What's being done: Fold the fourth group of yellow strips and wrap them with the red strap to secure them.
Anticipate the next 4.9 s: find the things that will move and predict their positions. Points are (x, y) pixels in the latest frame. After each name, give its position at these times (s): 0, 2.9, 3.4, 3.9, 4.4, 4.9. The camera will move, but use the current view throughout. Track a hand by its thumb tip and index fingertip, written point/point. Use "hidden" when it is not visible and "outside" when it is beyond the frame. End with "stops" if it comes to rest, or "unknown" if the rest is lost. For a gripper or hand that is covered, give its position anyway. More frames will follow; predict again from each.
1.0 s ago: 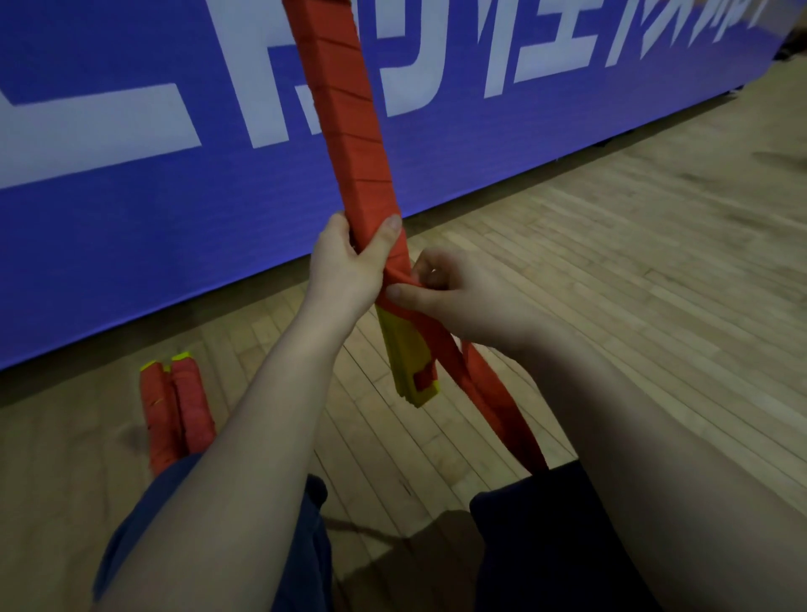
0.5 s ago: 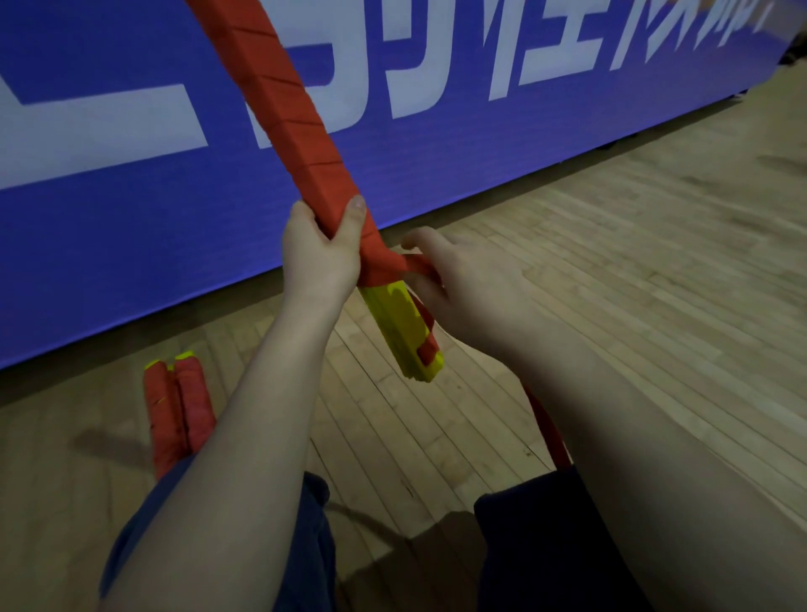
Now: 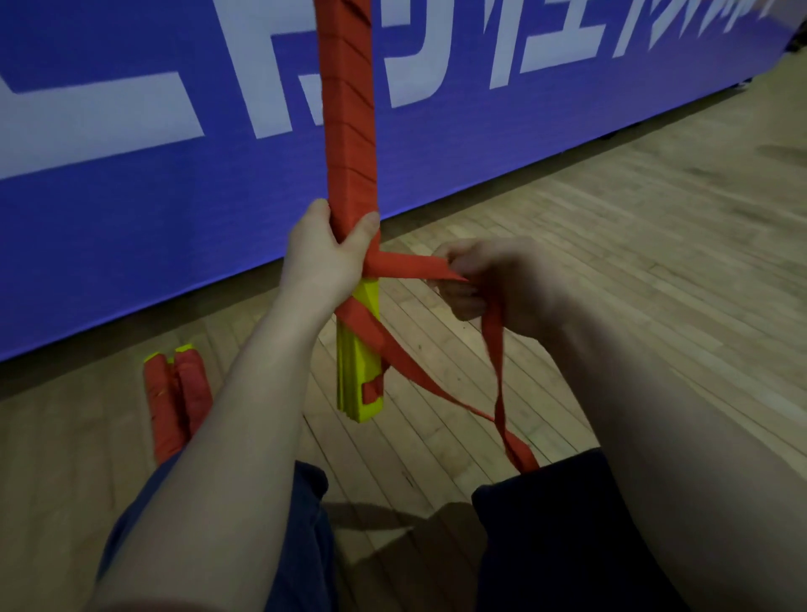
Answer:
bundle of yellow strips wrapped in red: (353, 202) (355, 248) (390, 207) (366, 194) (357, 200) (356, 198)
red strap: (479, 288) (473, 373) (483, 370) (503, 338) (479, 320) (505, 322)
right hand: (443, 270)/(438, 285) (391, 273)/(413, 327) (387, 266)/(384, 280) (403, 318)/(419, 291) (425, 281)/(458, 320) (425, 269)/(479, 295)

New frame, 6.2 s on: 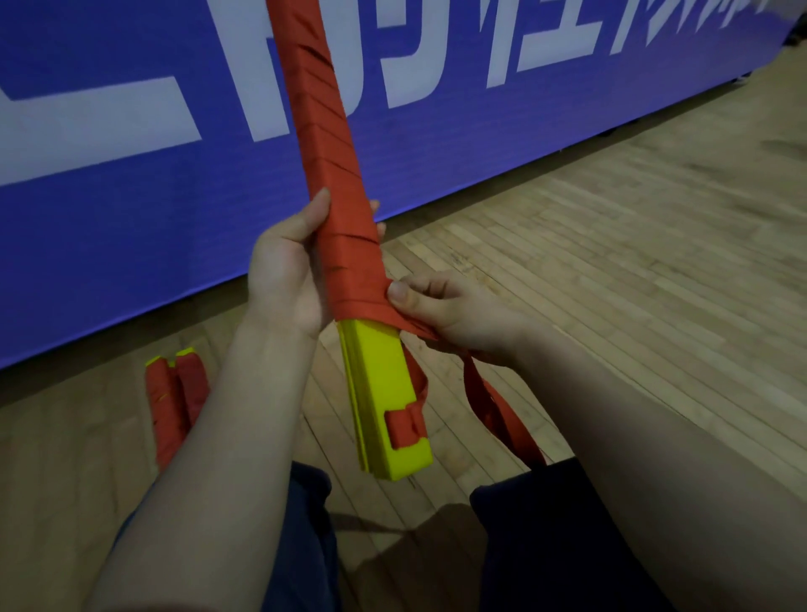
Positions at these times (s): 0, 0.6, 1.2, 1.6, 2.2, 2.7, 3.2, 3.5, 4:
bundle of yellow strips wrapped in red: (345, 227) (407, 222) (377, 202) (367, 209) (343, 206) (350, 217) (357, 229) (381, 227) (352, 190)
red strap: (477, 376) (495, 363) (510, 377) (508, 353) (463, 350) (489, 360) (494, 362) (511, 365) (484, 347)
left hand: (332, 195)/(367, 201) (381, 201)/(420, 224) (409, 230)/(377, 209) (392, 218)/(383, 210) (381, 202)/(382, 202) (363, 236)/(403, 208) (361, 236)/(394, 227) (420, 256)/(420, 265) (385, 232)/(364, 209)
right hand: (384, 284)/(396, 322) (395, 284)/(394, 272) (374, 298)/(404, 291) (395, 289)/(417, 297) (404, 317)/(412, 324) (380, 303)/(407, 312) (388, 297)/(416, 328) (395, 299)/(419, 322) (400, 310)/(415, 270)

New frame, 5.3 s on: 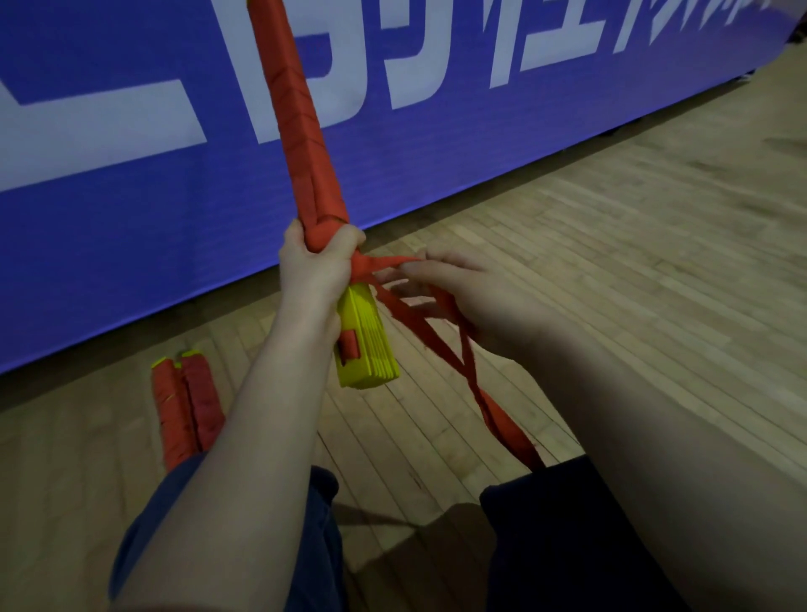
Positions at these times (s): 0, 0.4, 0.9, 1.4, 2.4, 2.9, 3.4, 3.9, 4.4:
bundle of yellow strips wrapped in red: (319, 196) (324, 189) (275, 179) (306, 176) (370, 192) (340, 191) (354, 192) (334, 222) (358, 254)
red strap: (454, 322) (510, 303) (557, 356) (483, 338) (446, 333) (472, 350) (469, 353) (487, 377) (474, 393)
left hand: (358, 230)/(339, 219) (360, 231)/(341, 216) (322, 214)/(268, 187) (347, 224)/(317, 196) (397, 230)/(385, 215) (375, 212)/(354, 209) (390, 202)/(392, 209) (333, 248)/(381, 217) (313, 195)/(388, 230)
right hand: (397, 276)/(389, 288) (459, 254)/(468, 308) (574, 384)/(582, 386) (510, 319)/(495, 303) (396, 282)/(423, 300) (383, 271)/(423, 276) (385, 256)/(414, 290) (406, 276)/(432, 302) (359, 315)/(373, 358)

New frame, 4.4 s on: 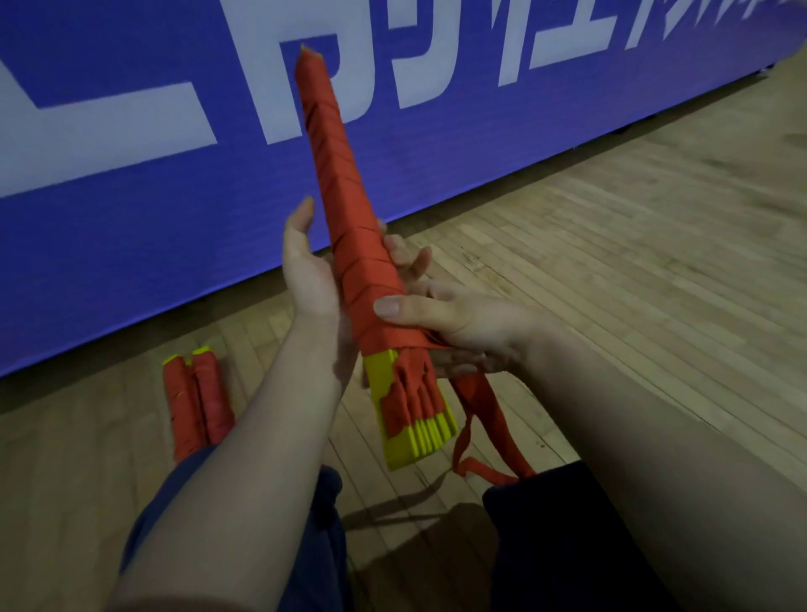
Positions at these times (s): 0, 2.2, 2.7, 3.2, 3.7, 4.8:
bundle of yellow strips wrapped in red: (361, 252) hidden (447, 244) (399, 310) (423, 345) (396, 336)
red strap: (474, 391) hidden hidden (534, 347) (510, 329) (495, 321)

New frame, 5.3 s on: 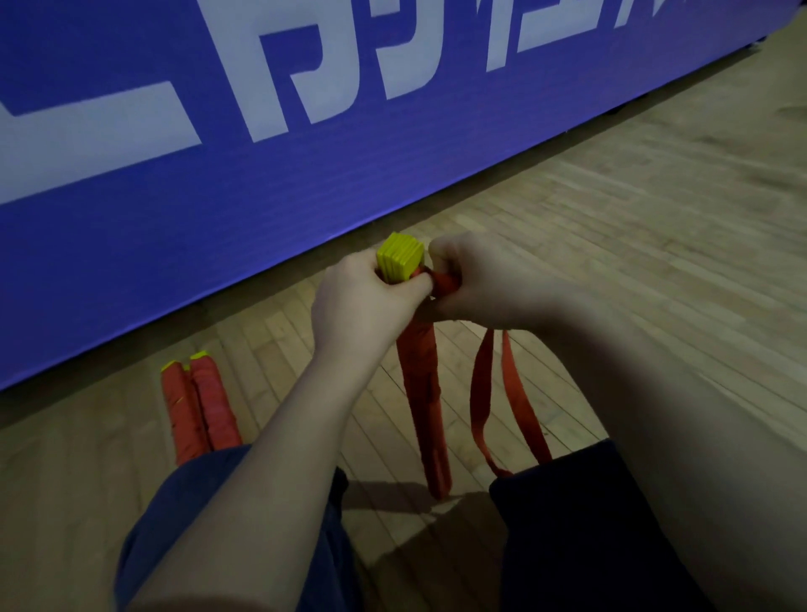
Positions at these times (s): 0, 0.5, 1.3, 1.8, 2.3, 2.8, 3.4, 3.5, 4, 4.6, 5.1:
bundle of yellow strips wrapped in red: (417, 353) (433, 338) (424, 341) (400, 315) (396, 241) (440, 287) (424, 303) (420, 302) (386, 286) (374, 270) (377, 257)
red strap: (496, 347) (495, 332) (547, 311) (526, 300) (526, 323) (511, 320) (525, 301) (529, 300) (537, 312) (535, 314) (524, 311)
left hand: (427, 275)/(402, 294) (421, 252)/(416, 267) (471, 356)/(481, 339) (475, 291)/(452, 272) (443, 241)/(406, 229) (484, 285)/(448, 246) (476, 300)/(467, 303) (472, 309)/(458, 305) (427, 307)/(430, 297) (421, 251)/(403, 250) (409, 239)/(384, 248)
right hand: (421, 314)/(445, 290) (427, 291)/(457, 263) (477, 236)/(517, 226) (475, 198)/(486, 191) (411, 207)/(433, 221) (427, 212)/(436, 188) (482, 177)/(460, 192) (478, 192)/(472, 204) (483, 220)/(504, 221) (438, 215)/(466, 211) (457, 198)/(460, 212)

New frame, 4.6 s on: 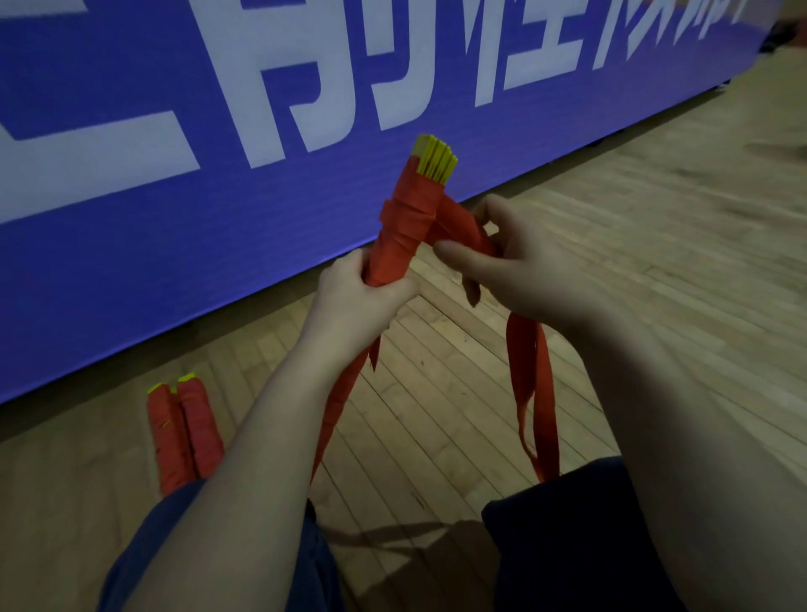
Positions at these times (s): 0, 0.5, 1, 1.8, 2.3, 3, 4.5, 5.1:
bundle of yellow strips wrapped in red: (372, 297) (375, 284) (352, 305) (442, 352) (418, 353) (381, 344) (399, 382) (371, 372)
left hand: (417, 279)/(400, 278) (406, 267)/(381, 275) (408, 282)/(360, 264) (493, 353)/(487, 296) (467, 333)/(462, 321) (439, 287)/(408, 279) (447, 301)/(441, 266) (415, 269)/(395, 243)
right hand: (434, 246)/(460, 243) (451, 230)/(454, 243) (445, 225)/(441, 259) (459, 255)/(487, 255) (464, 245)/(484, 250) (450, 246)/(450, 249) (452, 302)/(455, 289) (452, 268)/(487, 275)

